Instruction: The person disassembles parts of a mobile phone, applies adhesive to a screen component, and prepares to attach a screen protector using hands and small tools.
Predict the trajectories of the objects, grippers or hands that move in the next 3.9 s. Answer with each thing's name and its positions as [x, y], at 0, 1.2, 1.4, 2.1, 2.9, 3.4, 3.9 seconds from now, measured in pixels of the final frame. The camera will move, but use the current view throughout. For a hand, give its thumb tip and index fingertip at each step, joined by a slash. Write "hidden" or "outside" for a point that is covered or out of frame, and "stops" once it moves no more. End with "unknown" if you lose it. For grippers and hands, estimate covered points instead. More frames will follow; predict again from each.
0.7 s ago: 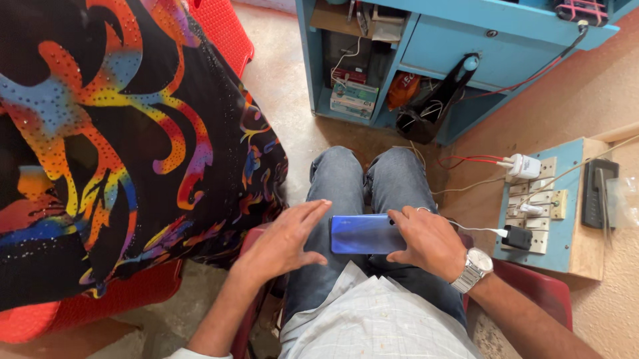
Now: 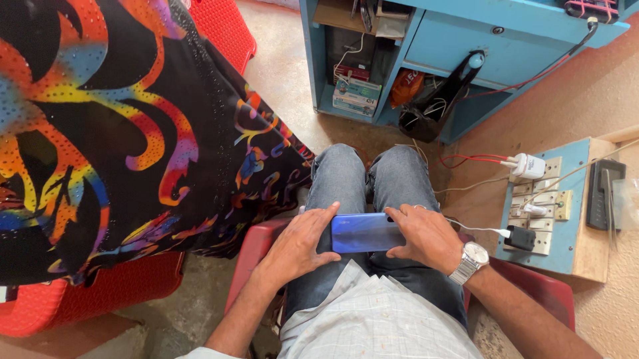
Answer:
blue smartphone: [369, 233] [368, 230] [367, 229] [377, 227] [374, 226] [376, 217] [394, 182]
left hand: [337, 262]/[336, 201] [335, 254]/[340, 201] [356, 242]/[357, 201] [368, 225]/[371, 216] [367, 218]/[369, 217] [364, 211]/[368, 211] [374, 181]/[381, 182]
right hand: [392, 256]/[386, 210] [388, 254]/[383, 207] [388, 253]/[383, 207] [419, 230]/[407, 232] [408, 216]/[399, 216] [400, 204]/[391, 204] [417, 156]/[408, 167]

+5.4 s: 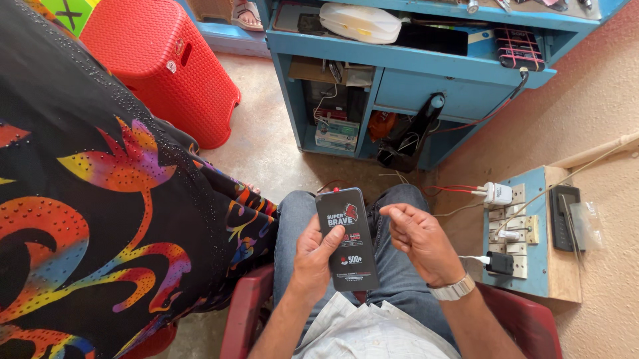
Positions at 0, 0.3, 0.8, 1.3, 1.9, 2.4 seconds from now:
left hand: [341, 228]/[345, 211] [339, 226]/[341, 208] [336, 221]/[342, 204] [329, 216]/[339, 194] [334, 216]/[343, 202] [339, 217]/[347, 206]
right hand: [395, 211]/[381, 212] [378, 234]/[376, 225] [379, 228]/[374, 219] [383, 203]/[376, 201] [373, 213]/[371, 202] [346, 195]/[346, 188]

